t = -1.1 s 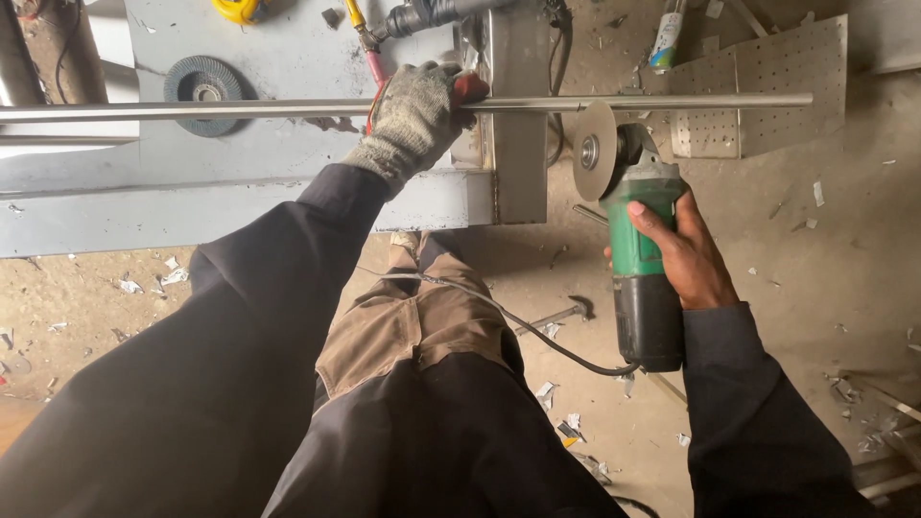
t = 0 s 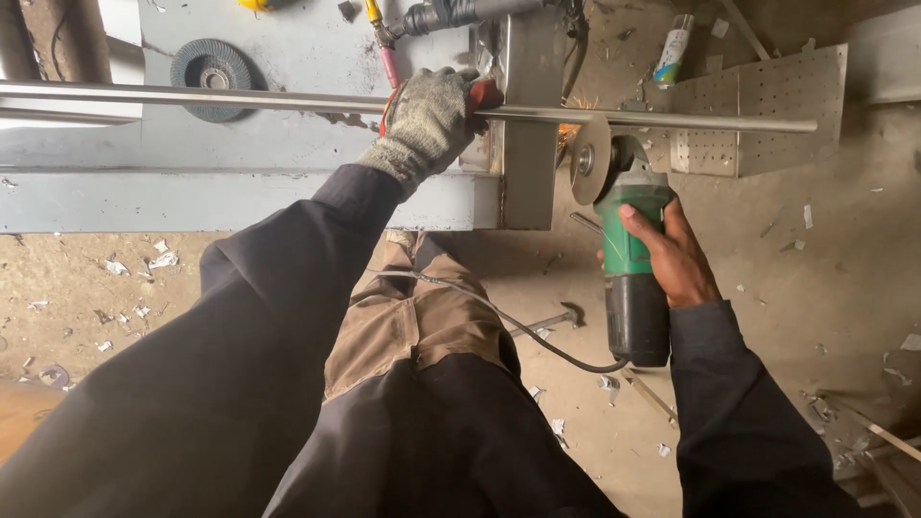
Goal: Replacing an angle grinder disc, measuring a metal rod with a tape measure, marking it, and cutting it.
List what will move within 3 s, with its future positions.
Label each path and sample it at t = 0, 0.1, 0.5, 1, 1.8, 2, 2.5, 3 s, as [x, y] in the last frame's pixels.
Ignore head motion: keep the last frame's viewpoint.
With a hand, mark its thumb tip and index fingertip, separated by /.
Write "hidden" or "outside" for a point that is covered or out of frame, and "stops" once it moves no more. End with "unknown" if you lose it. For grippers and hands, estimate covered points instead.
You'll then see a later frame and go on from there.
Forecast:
green and black angle grinder: [632, 245] [636, 242] [646, 235] [637, 253] [645, 249] [647, 244] [648, 232] [656, 228]
long silver metal rod: [367, 105] [364, 105] [364, 106] [368, 109] [371, 108] [370, 108] [358, 107] [327, 101]
left hand: [486, 113]/[487, 115] [485, 111]/[482, 117] [483, 110]/[485, 118] [499, 114]/[486, 109] [489, 118]/[489, 112] [490, 119]/[490, 114] [490, 114]/[490, 114] [497, 105]/[495, 54]
right hand: [625, 209]/[632, 193] [629, 209]/[635, 192] [646, 199]/[649, 169] [628, 220]/[633, 201] [638, 213]/[644, 187] [641, 208]/[648, 185] [645, 196]/[651, 169] [668, 191]/[664, 175]

